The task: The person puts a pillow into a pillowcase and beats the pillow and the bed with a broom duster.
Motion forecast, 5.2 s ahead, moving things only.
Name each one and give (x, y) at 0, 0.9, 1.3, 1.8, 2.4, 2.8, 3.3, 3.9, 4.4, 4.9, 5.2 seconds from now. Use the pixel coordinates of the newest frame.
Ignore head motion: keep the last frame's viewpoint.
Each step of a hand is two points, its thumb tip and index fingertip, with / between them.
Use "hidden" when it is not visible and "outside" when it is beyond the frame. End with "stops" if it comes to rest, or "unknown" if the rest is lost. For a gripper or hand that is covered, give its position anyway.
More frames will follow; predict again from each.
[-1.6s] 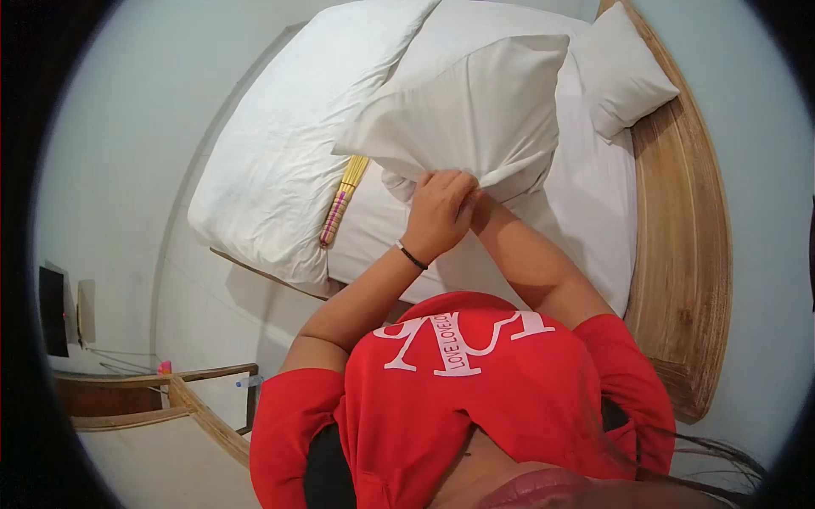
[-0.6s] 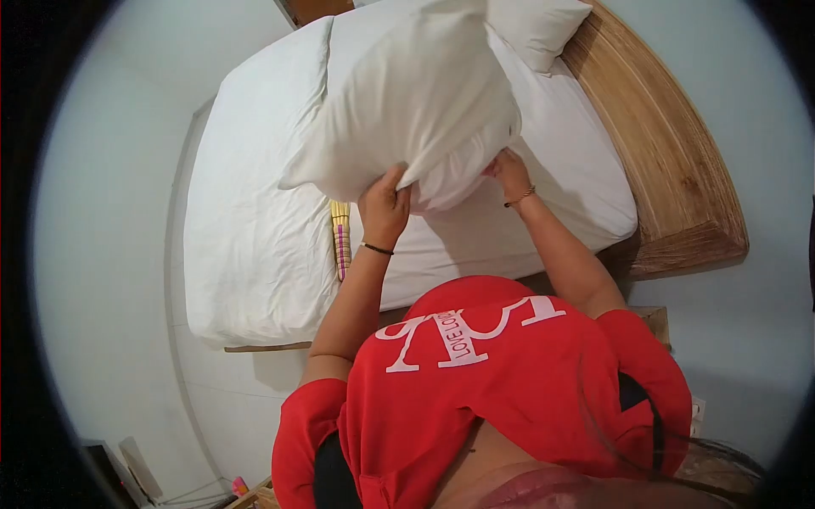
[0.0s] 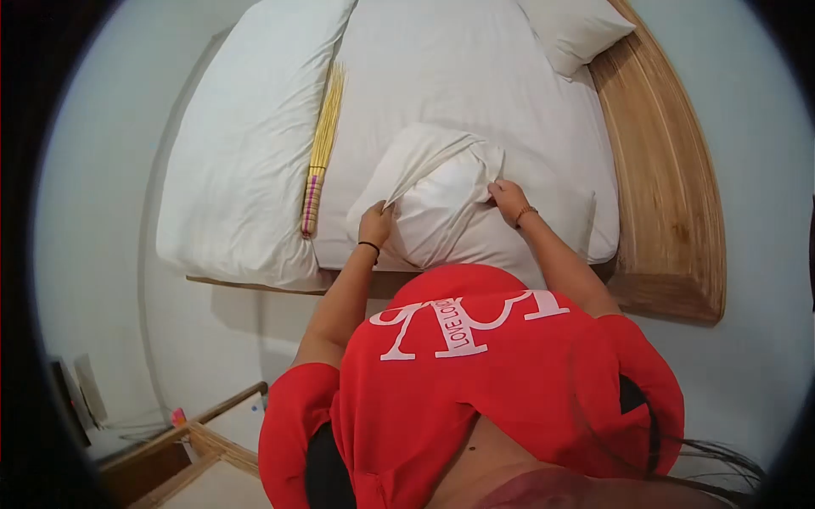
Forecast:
white pillow in pillowcase: (465, 204) (456, 199) (455, 197) (453, 197) (459, 195) (466, 130) (457, 167) (441, 165) (436, 164) (265, 175) (230, 196)
left hand: (386, 200)/(385, 200) (405, 209)/(406, 209) (452, 231)/(454, 224) (452, 235)/(452, 223) (431, 244)/(432, 241) (441, 211)/(430, 193) (403, 212)/(403, 204) (413, 209)/(390, 179) (347, 183)/(336, 195) (200, 272)/(217, 262) (215, 276)/(230, 274)
right hand: (488, 180)/(489, 187) (446, 195)/(436, 167) (453, 208)/(450, 188) (482, 171)/(483, 171) (523, 156)/(527, 158) (562, 138)/(570, 132) (546, 172)/(542, 163) (500, 184)/(505, 154) (556, 181)/(543, 186) (362, 106)/(347, 116) (317, 181)/(328, 185)

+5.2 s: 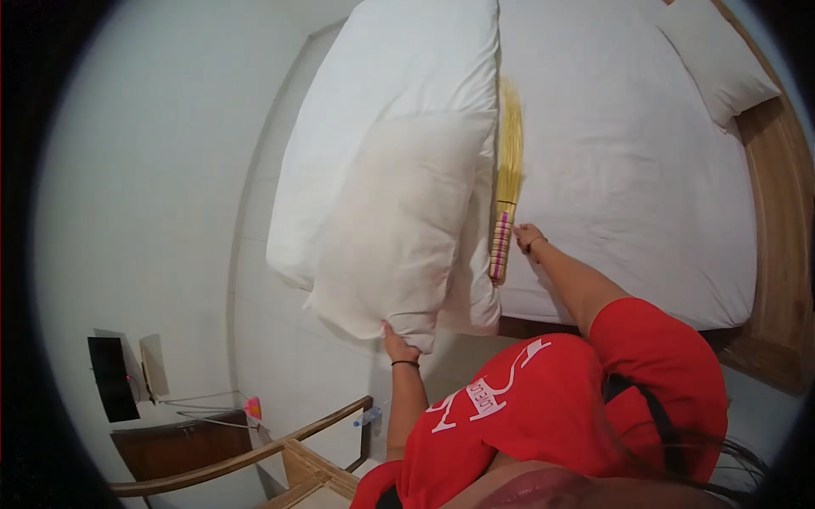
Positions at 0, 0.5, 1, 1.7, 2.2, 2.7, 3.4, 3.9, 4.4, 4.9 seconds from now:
white pillow in pillowcase: (397, 223) (409, 225) (399, 225) (399, 225) (399, 225) (399, 225) (386, 249) (379, 263) (379, 263) (383, 237)
yellow stick broom duster: (508, 182) (578, 185) (692, 246) (657, 301) (641, 296) (617, 247) (523, 191) (493, 171) (460, 227) (419, 327)
left hand: (384, 320)/(399, 315) (387, 338)/(401, 326) (508, 336)/(516, 334) (545, 347)/(547, 346) (537, 378)/(540, 375) (504, 375)/(496, 373) (445, 328)/(415, 297) unknown
right hand: (515, 221)/(521, 224) (574, 225)/(580, 227) (697, 295)/(700, 292) (690, 308)/(689, 296) (681, 300)/(681, 287) (665, 291)/(668, 280) (556, 252)/(555, 229) (534, 258)/(537, 225) (519, 278)/(515, 250) (494, 333)/(483, 305)

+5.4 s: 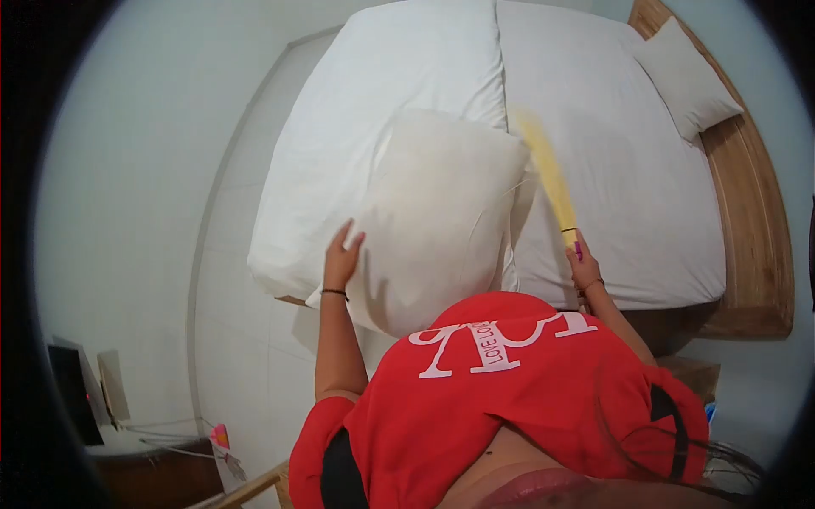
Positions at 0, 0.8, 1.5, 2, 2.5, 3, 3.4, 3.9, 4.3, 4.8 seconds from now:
white pillow in pillowcase: (436, 216) (446, 185) (463, 210) (463, 201) (465, 193) (468, 196) (464, 189) (465, 187) (458, 191) (456, 192)
yellow stick broom duster: (559, 197) (616, 225) (579, 208) (523, 237) (546, 243) (649, 197) (530, 193) (504, 197) (525, 203) (534, 234)
left hand: (364, 236)/(351, 222) (392, 163)/(389, 163) (441, 306)/(435, 283) (426, 213)/(412, 210) (422, 203)/(421, 204) (443, 242)/(441, 240) (401, 225)/(387, 212) (392, 244)/(366, 225) (393, 244)/(366, 223) (357, 190)/(368, 197)
right hand: (566, 252)/(575, 229) (602, 278)/(616, 264) (560, 284)/(580, 260) (561, 290)/(567, 266) (579, 307)/(587, 286) (609, 269)/(620, 255) (538, 263)/(553, 237) (496, 284)/(520, 253) (508, 286)/(537, 263) (530, 309)/(557, 291)

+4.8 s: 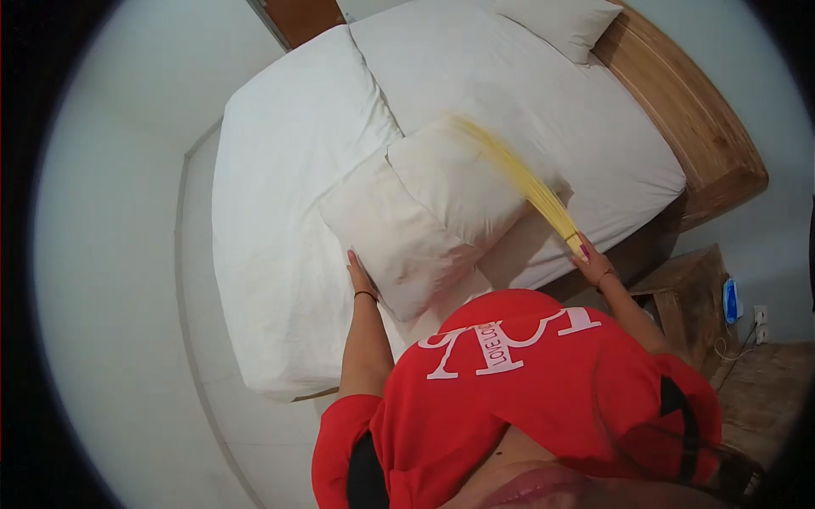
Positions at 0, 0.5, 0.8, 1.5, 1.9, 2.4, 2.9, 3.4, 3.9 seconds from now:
white pillow in pillowcase: (436, 210) (442, 114) (475, 194) (477, 235) stops
yellow stick broom duster: (537, 195) (616, 190) (633, 199) (585, 245) (615, 236) (639, 197) (620, 202) (612, 166) (575, 259)
left hand: (351, 251)/(360, 256) (383, 70)/(386, 76) (359, 213)/(379, 210) (472, 309)/(450, 274) unknown
right hand: (575, 257)/(585, 228) (601, 249)/(619, 231) (608, 257)/(628, 243) (604, 301)/(611, 273) (620, 293)/(631, 269) (643, 264)/(655, 241) (650, 234)/(650, 212) (641, 218)/(634, 195) (622, 236)/(601, 221)

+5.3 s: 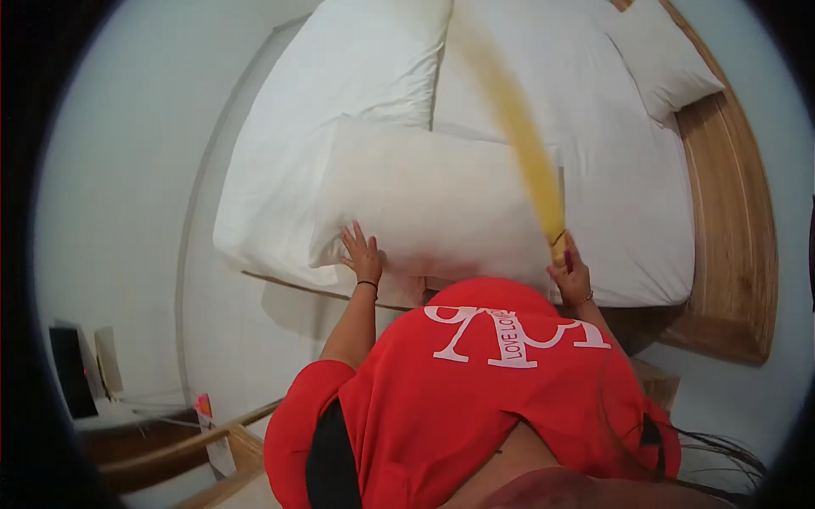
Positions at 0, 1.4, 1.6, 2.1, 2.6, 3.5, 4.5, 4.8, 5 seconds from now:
white pillow in pillowcase: (439, 204) (467, 205) (469, 203) (458, 203) (451, 207) (413, 133) (490, 223) stops
yellow stick broom duster: (541, 185) (662, 258) (670, 258) (661, 209) (660, 230) (667, 227) (596, 237) (612, 227) (638, 202)
left hand: (379, 236)/(351, 223) (525, 181)/(508, 154) (512, 176)/(503, 173) (508, 183)/(502, 181) (540, 179)/(518, 162) outside (503, 259)/(462, 225) unknown
right hand: (548, 272)/(556, 242) (643, 314)/(660, 298) (654, 312)/(671, 295) (655, 274)/(668, 251) (652, 291)/(663, 275) (657, 290)/(672, 270) (630, 301)/(634, 271) (637, 286)/(646, 256) (645, 275)/(652, 249)

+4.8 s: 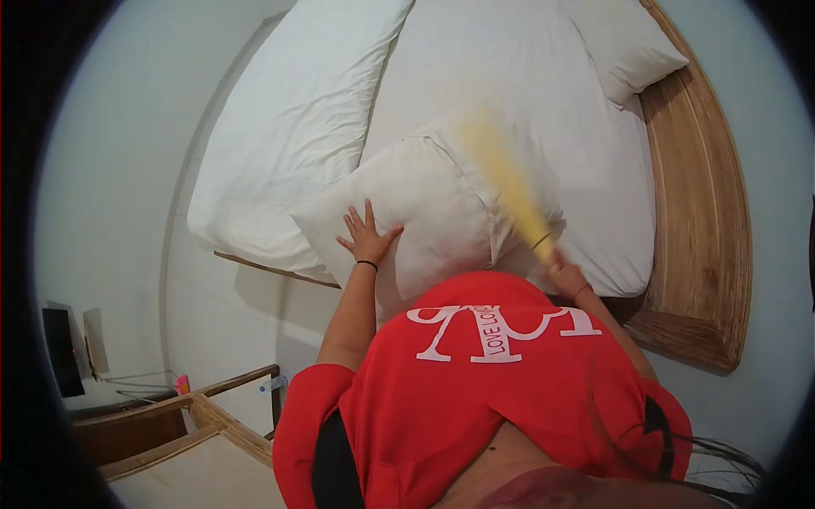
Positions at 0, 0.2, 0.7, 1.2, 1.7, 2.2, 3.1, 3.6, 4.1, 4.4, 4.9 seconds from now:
white pillow in pillowcase: (433, 204) (433, 204) (433, 204) (433, 204) (453, 203) (357, 172) (297, 250) stops
yellow stick broom duster: (520, 204) (551, 179) (564, 166) (517, 226) (592, 296) (591, 251) (588, 180) (585, 178) (595, 174) (480, 234) (483, 228)
right hand: (547, 266)/(561, 236) (557, 255)/(570, 229) (514, 256)/(542, 227) (475, 316)/(499, 288) (521, 350)/(554, 340) (556, 301)/(582, 288) (550, 237)/(566, 224) (556, 249)/(563, 239) (563, 237)/(574, 223) (527, 264)/(525, 251) (524, 275)/(521, 255)

